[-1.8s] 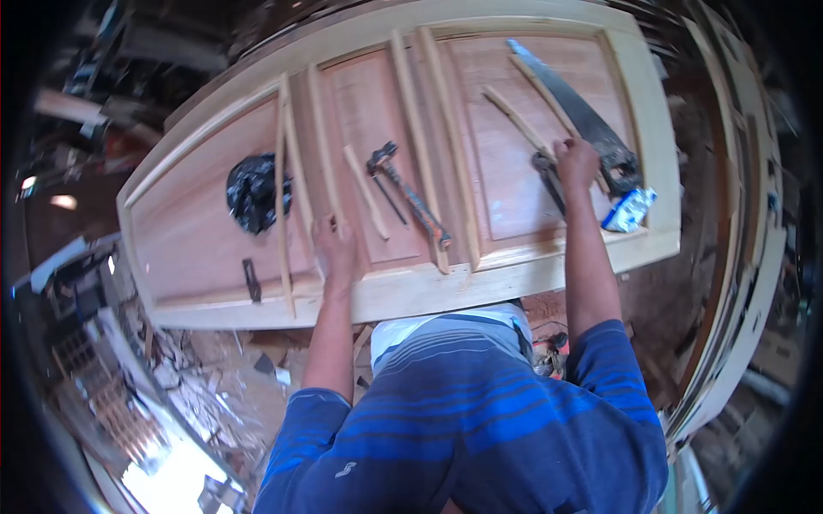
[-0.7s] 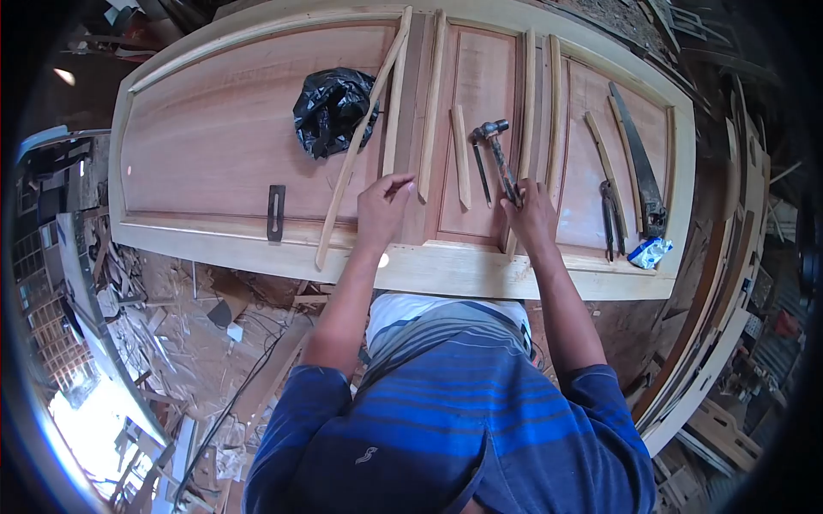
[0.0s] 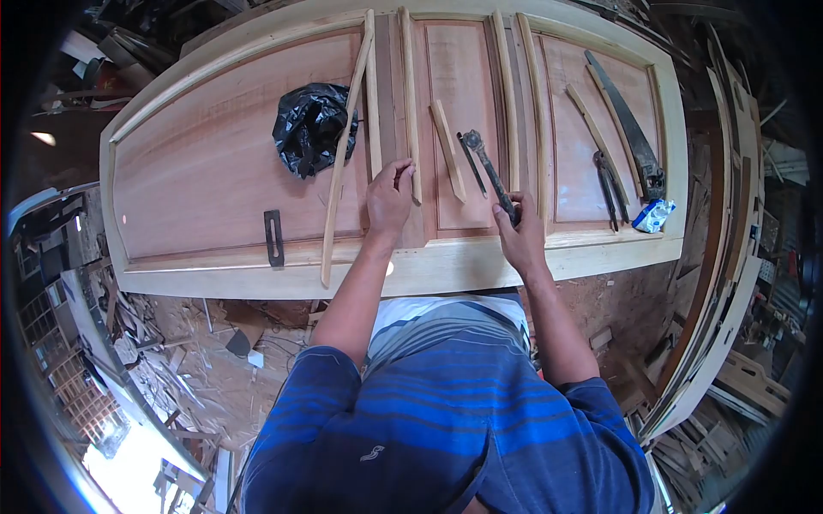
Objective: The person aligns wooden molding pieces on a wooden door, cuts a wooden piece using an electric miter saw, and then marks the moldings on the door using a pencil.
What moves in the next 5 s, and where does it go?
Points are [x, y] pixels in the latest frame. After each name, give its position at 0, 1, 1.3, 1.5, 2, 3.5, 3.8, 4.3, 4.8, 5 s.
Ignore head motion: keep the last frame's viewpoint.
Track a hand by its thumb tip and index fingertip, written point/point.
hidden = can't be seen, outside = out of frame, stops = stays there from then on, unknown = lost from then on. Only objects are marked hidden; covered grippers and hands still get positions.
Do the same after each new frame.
claw hammer: [490, 173] [441, 188] [443, 189] [449, 184] [443, 190] [448, 198] [453, 190] [450, 192] [451, 184] [442, 196]
left hand: [411, 168]/[408, 162] [410, 176]/[402, 154] [413, 175]/[405, 153] [413, 177]/[406, 155] [413, 174]/[406, 153] [412, 158]/[413, 156] stops
right hand: [497, 207]/[507, 201] [462, 219]/[464, 195] [462, 221]/[465, 194] [465, 218]/[469, 191] [464, 221]/[465, 194] [464, 231]/[468, 200] [464, 225]/[470, 194] [463, 223]/[468, 193] [467, 222]/[471, 190] [464, 227]/[461, 199]

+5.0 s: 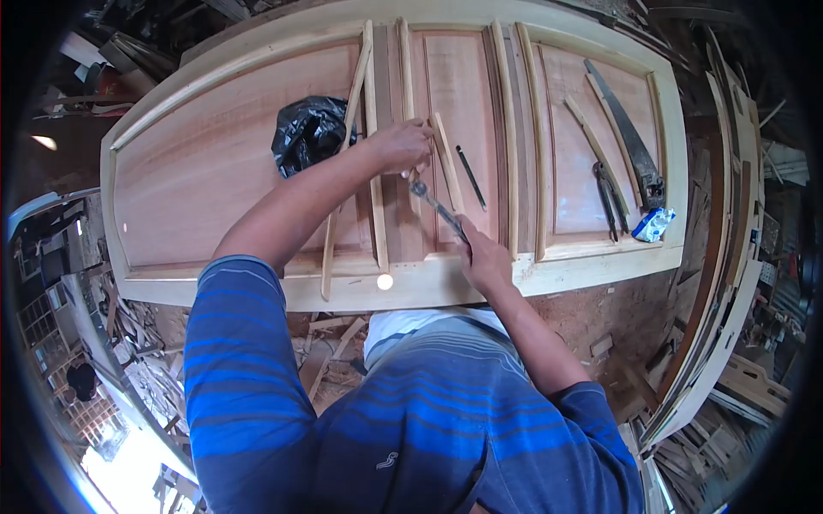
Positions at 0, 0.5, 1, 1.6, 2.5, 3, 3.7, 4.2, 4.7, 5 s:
claw hammer: [441, 211] [449, 201] [442, 204] [440, 208] [435, 203] [437, 201] [562, 190] [566, 196] stops
short wooden molding piece: [447, 162] [447, 162] [447, 162] [447, 162] [447, 162] [447, 162] [448, 167] [415, 228] [414, 253] [410, 250]
left hand: [410, 167]/[414, 166] [411, 167]/[413, 166] [410, 170]/[414, 171] [409, 167]/[415, 168] [409, 165]/[414, 166] [410, 171]/[415, 172] [458, 164]/[431, 155] [414, 243]/[408, 233] [420, 268]/[403, 260] [419, 266]/[403, 260]
right hand: [463, 241]/[460, 213] [463, 239]/[465, 208] [468, 244]/[465, 215] [462, 245]/[461, 212] [459, 240]/[457, 208] [463, 241]/[459, 209] [570, 230]/[583, 207] [532, 212]/[529, 194] [511, 239]/[506, 228] [510, 238]/[504, 228]

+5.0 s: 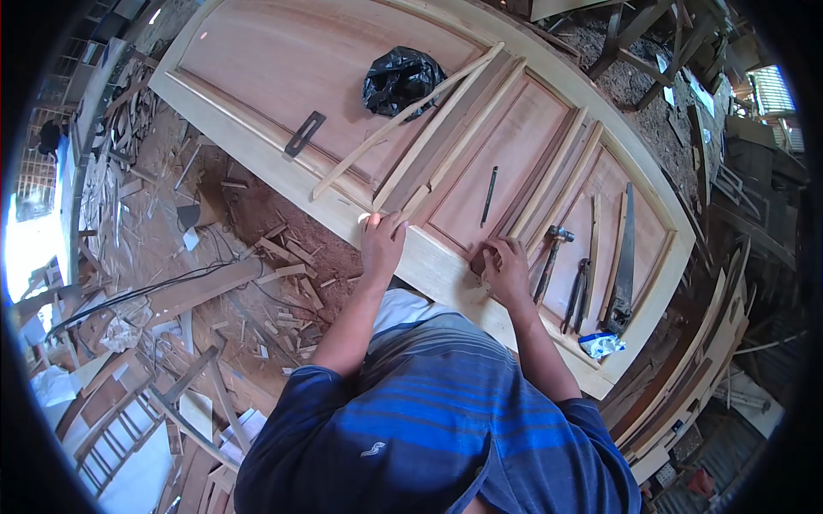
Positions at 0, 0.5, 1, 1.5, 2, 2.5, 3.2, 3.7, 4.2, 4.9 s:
short wooden molding piece: [408, 208] [407, 213] [414, 227] [422, 217] [468, 174] [529, 323] outside outside outside outside
left hand: [405, 225]/[396, 212] [406, 207]/[402, 208] [418, 252]/[418, 256] [412, 218]/[403, 202] [473, 181]/[470, 166] [518, 325]/[539, 312] outside/[465, 507] outside outside outside
right hand: [489, 253]/[490, 243] [471, 250]/[476, 233] [466, 219]/[460, 212] [464, 210]/[460, 207] [480, 256]/[485, 254] [483, 361]/[487, 358] [412, 508]/[432, 506] outside outside outside

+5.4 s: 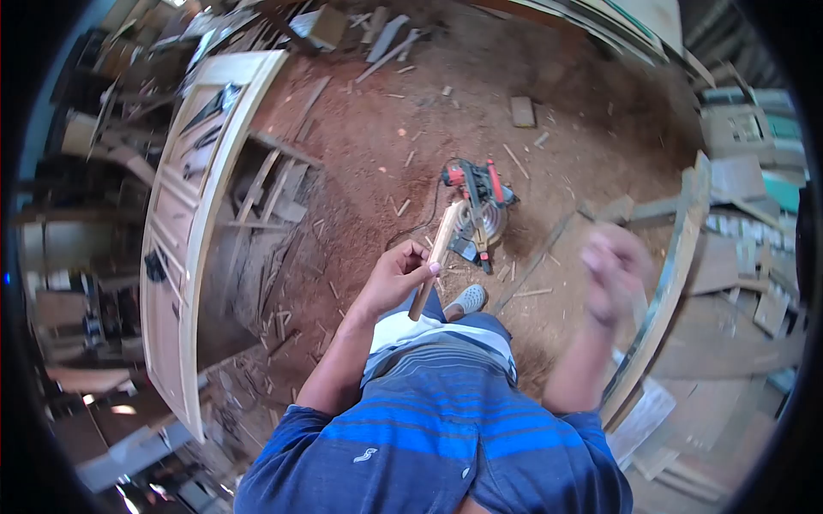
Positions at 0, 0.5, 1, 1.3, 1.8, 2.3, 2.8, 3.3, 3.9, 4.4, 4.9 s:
short wooden molding piece: [435, 261] [363, 266] [350, 275] [428, 288] [455, 374] [450, 262] [463, 241] [460, 239] stops
red and gray electric miter saw: [477, 206] [477, 206] [477, 206] [477, 206] [477, 206] [477, 206] [477, 196] [487, 190] [487, 190] [477, 199] [475, 204]
left hand: [436, 267]/[429, 262] [363, 275]/[361, 269] [351, 282]/[349, 278] [424, 304]/[422, 304] [452, 379]/[443, 382] [448, 269]/[445, 268] [463, 251]/[459, 247] [456, 252]/[449, 250] [460, 253]/[451, 253] [463, 260]/[450, 256] [459, 246]/[449, 239]
right hand: [593, 257]/[602, 238] outside outside [513, 324]/[519, 324] [516, 390]/[512, 394] [491, 200]/[500, 191] [494, 170]/[491, 168] [480, 220]/[485, 209] [509, 213]/[513, 209] [480, 164]/[492, 170] [491, 170]/[493, 179]

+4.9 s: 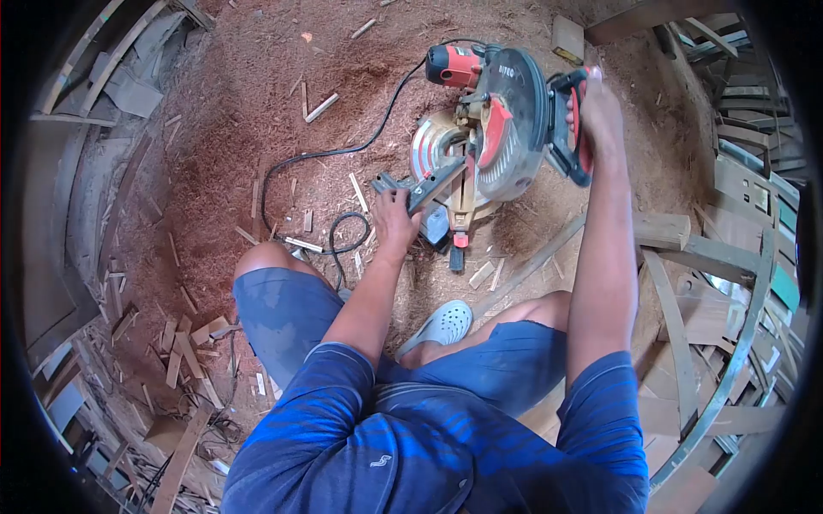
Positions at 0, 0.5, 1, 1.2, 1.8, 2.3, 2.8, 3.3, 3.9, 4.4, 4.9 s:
red and gray electric miter saw: [502, 131] [497, 144] [493, 145] [491, 143] [488, 147] [487, 150] [487, 151] [487, 152] [490, 151] [486, 157] [498, 138]
right hand: [594, 68]/[574, 93] [594, 154]/[558, 159] [587, 171]/[555, 173] [588, 169]/[556, 175] [584, 181]/[554, 182] [581, 188]/[551, 188] [576, 201]/[547, 196] [571, 207]/[542, 201] [562, 213]/[536, 207] [559, 215]/[532, 208] [591, 99]/[583, 116]

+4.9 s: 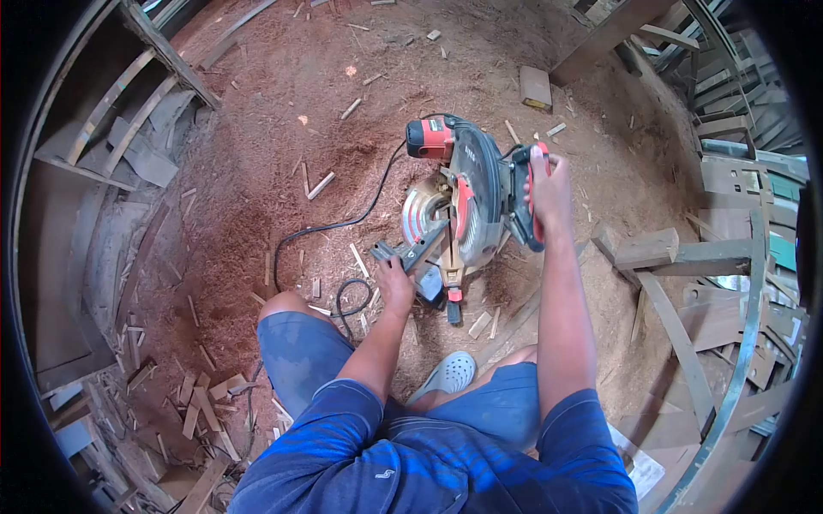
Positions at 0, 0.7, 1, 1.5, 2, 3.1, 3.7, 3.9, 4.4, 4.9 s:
red and gray electric miter saw: [467, 199] [464, 199] [464, 210] [462, 211] [463, 219] [467, 196] [464, 206] [464, 206] [465, 209] [463, 215]
right hand: [537, 148]/[537, 165] [553, 189]/[522, 208] [549, 225]/[521, 234] [546, 241]/[520, 245] [537, 260]/[513, 259] [547, 142]/[524, 171] [548, 217]/[524, 229] [549, 218]/[525, 230] [547, 236]/[522, 241] [543, 247]/[518, 249]

